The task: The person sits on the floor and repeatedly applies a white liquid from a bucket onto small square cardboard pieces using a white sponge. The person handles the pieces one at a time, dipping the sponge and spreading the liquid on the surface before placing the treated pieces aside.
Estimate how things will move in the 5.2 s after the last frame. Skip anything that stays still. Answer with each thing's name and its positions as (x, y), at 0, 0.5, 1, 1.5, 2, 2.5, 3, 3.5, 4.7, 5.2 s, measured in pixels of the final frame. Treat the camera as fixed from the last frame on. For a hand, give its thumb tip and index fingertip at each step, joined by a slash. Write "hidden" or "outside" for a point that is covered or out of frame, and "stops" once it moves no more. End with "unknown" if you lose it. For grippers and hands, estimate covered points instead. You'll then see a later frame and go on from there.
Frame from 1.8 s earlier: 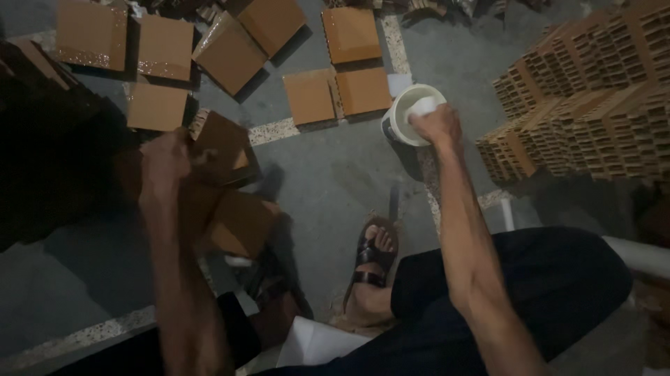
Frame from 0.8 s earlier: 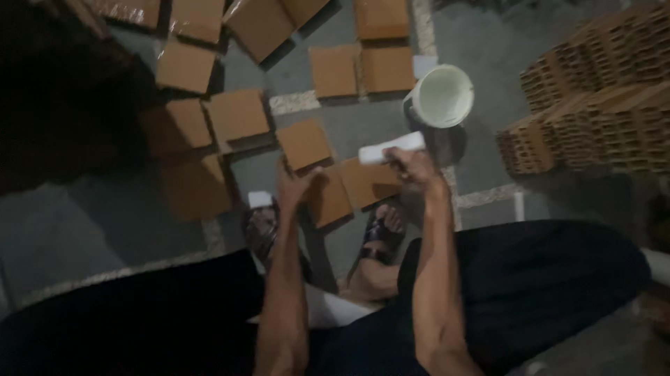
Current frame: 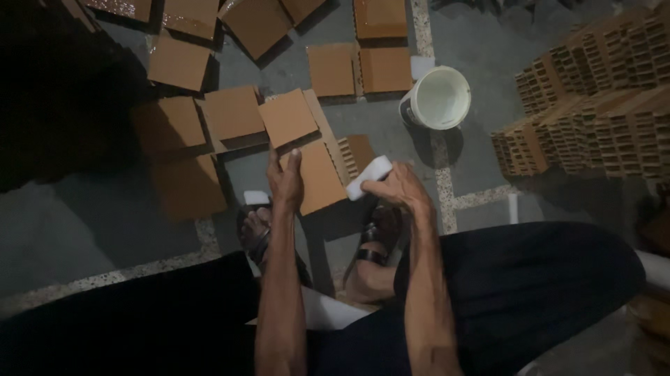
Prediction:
white foam sponge: (368, 176) (364, 146) (386, 165) (369, 129) (370, 155) (375, 152) (375, 135) (474, 83) (389, 130) (376, 86)
three-panel honeycomb cardboard piece: (316, 154) (319, 156) (310, 147) (309, 143) (315, 146) (320, 144) (325, 148) (320, 161) (326, 151) (336, 161)
left hand: (297, 150)/(279, 136) (307, 155)/(303, 146) (288, 147)/(282, 135) (297, 145)/(290, 128) (302, 147)/(293, 129) (310, 146)/(298, 128) (311, 148)/(305, 132) (303, 155)/(281, 139) (303, 133)/(293, 116) (315, 139)/(305, 120)
right hand: (367, 187)/(381, 182) (361, 156)/(369, 156) (383, 175)/(392, 170) (363, 138)/(374, 136) (368, 166)/(377, 160) (369, 164)/(377, 155) (369, 144)/(378, 132) (463, 88)/(474, 89) (380, 134)/(391, 127) (367, 91)/(380, 83)

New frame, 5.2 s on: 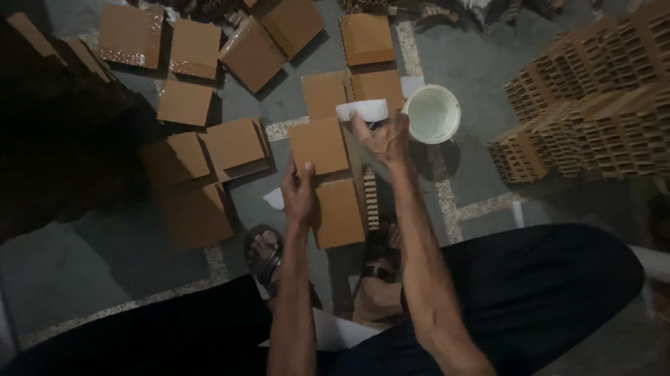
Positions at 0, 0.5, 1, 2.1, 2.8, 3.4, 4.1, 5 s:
white foam sponge: (362, 110) (372, 153) (388, 123) (387, 156) (388, 169) (457, 106) (469, 91) (393, 126)
three-panel honeycomb cardboard piece: (331, 182) (328, 181) (333, 185) (331, 182) (329, 173) (318, 152) (328, 140) (328, 128)
left hand: (309, 163)/(299, 145) (305, 165)/(298, 146) (313, 166)/(305, 145) (308, 164)/(307, 147) (304, 154)/(304, 137) (270, 144)/(285, 135) (274, 153)/(286, 135) (327, 157)/(329, 141)
right hand: (354, 114)/(366, 106) (366, 162)/(381, 142) (378, 128)/(386, 124) (385, 163)/(395, 149) (386, 181)/(395, 170) (445, 111)/(454, 107) (460, 96)/(460, 100) (380, 132)/(385, 122)

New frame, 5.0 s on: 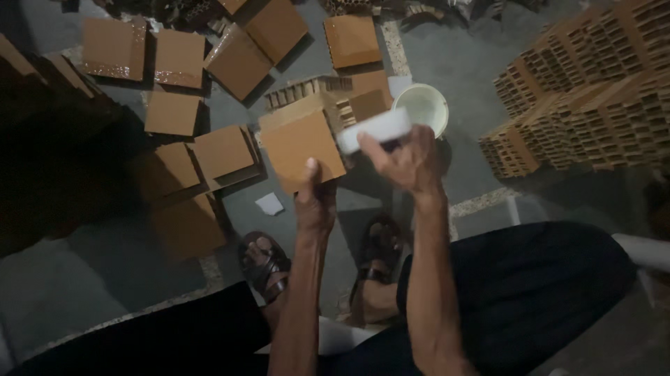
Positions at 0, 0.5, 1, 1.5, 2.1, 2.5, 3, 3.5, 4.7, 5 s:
white foam sponge: (374, 129) (368, 103) (393, 153) (372, 175) (434, 125) (422, 103) (438, 95) (374, 161) (333, 190) (334, 192)
three-panel honeycomb cardboard piece: (311, 134) (315, 132) (321, 130) (312, 132) (328, 182) (322, 184) (326, 183) stops
left hand: (312, 162)/(313, 146) (314, 167)/(315, 149) (304, 165)/(312, 148) (294, 163)/(304, 143) (307, 217)/(302, 216) (301, 221)/(267, 229) (302, 225)/(289, 230) (312, 222)/(298, 227) (317, 220)/(299, 227) (318, 220)/(301, 228)
right hand: (361, 136)/(366, 125) (350, 113)/(364, 104) (381, 164)/(388, 138) (366, 188)/(375, 163) (421, 130)/(433, 125) (412, 116)/(431, 112) (429, 104)/(437, 111) (370, 172)/(382, 168) (327, 194)/(337, 191) (329, 198)/(331, 188)

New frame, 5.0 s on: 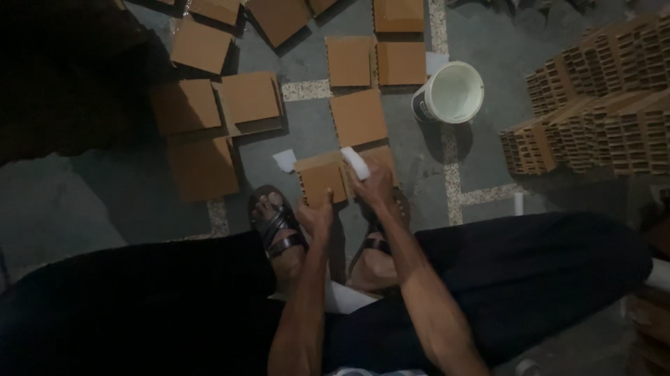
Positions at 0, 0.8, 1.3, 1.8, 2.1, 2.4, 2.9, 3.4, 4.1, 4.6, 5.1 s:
white foam sponge: (355, 162) (365, 188) (353, 143) (341, 116) (331, 97) (339, 91) (337, 107) (351, 141) (476, 80) (461, 72) (424, 123)
left hand: (330, 190)/(311, 195) (328, 189)/(311, 193) (326, 192)/(312, 196) (324, 191)/(313, 192) (324, 191)/(312, 193) (325, 191)/(311, 193) (326, 189)/(310, 191) (323, 188)/(308, 190) (304, 150)/(295, 125) (307, 133)/(304, 107) (306, 121)/(313, 97)
right hand: (349, 168)/(353, 158) (361, 196)/(370, 189) (346, 146)/(356, 143) (335, 119)/(344, 127) (322, 100)/(331, 99) (333, 98)/(338, 104) (331, 114)/(340, 110) (345, 153)/(358, 146) (463, 83)/(474, 88) (449, 79)/(453, 85) (416, 128)/(423, 128)

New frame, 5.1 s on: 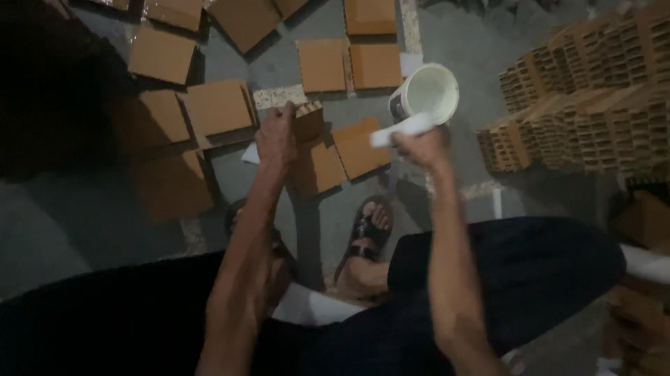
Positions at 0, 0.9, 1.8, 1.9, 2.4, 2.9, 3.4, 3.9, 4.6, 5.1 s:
white foam sponge: (403, 129) (347, 132) (359, 176) (362, 177) (347, 142) (366, 168) (418, 136) (456, 127) (470, 124) (470, 116)
three-panel honeycomb cardboard piece: (327, 151) (324, 153) (330, 150) (329, 149) (324, 150) (326, 151) (328, 139) (296, 100) (433, 2) (433, 2)
left hand: (284, 131)/(290, 106) (288, 137)/(292, 109) (288, 136)/(289, 110) (286, 134)/(290, 110) (285, 135)/(288, 108) (289, 138)/(287, 107) (305, 120)/(295, 97) (286, 68)/(269, 39) (347, 27)/(326, 5) (182, 125)/(176, 80)
right hand: (396, 135)/(402, 134) (339, 138)/(349, 135) (355, 182)/(364, 180) (358, 183)/(367, 176) (341, 147)/(347, 137) (363, 176)/(368, 169) (415, 139)/(406, 142) (462, 130)/(437, 125) (477, 126)/(455, 118) (464, 112)/(451, 112)

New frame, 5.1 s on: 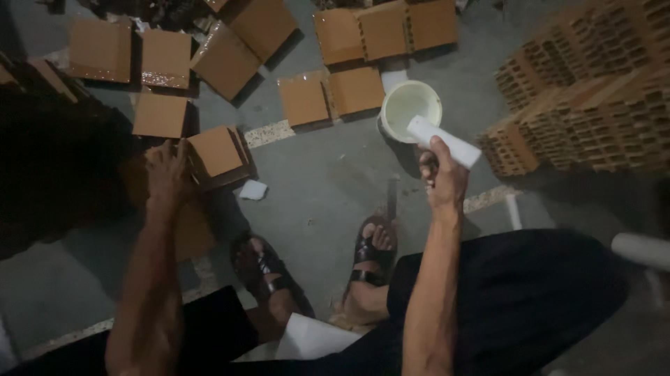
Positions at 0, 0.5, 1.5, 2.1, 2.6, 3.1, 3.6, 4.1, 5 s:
white foam sponge: (444, 141) (430, 142) (430, 106) (436, 100) (357, 164) (330, 185) (331, 188) (314, 161) (417, 106)
three-panel honeycomb cardboard piece: (182, 183) (182, 187) (219, 189) (254, 165) (281, 184) (258, 174) (263, 180) (274, 181) (296, 204)
left hand: (190, 177)/(179, 140) (177, 173)/(165, 146) (216, 165)/(208, 157) (220, 186)/(223, 171) (262, 194)/(251, 185) (258, 187)/(244, 171) (260, 190)/(249, 174) (270, 192)/(256, 175) (259, 193)/(250, 192)
right hand: (435, 138)/(425, 139) (416, 140)/(416, 139) (420, 112)/(440, 115) (427, 108)/(427, 116) (352, 171)/(355, 168) (328, 194)/(335, 187) (330, 196)/(339, 190) (308, 173)/(319, 168) (406, 116)/(428, 116)

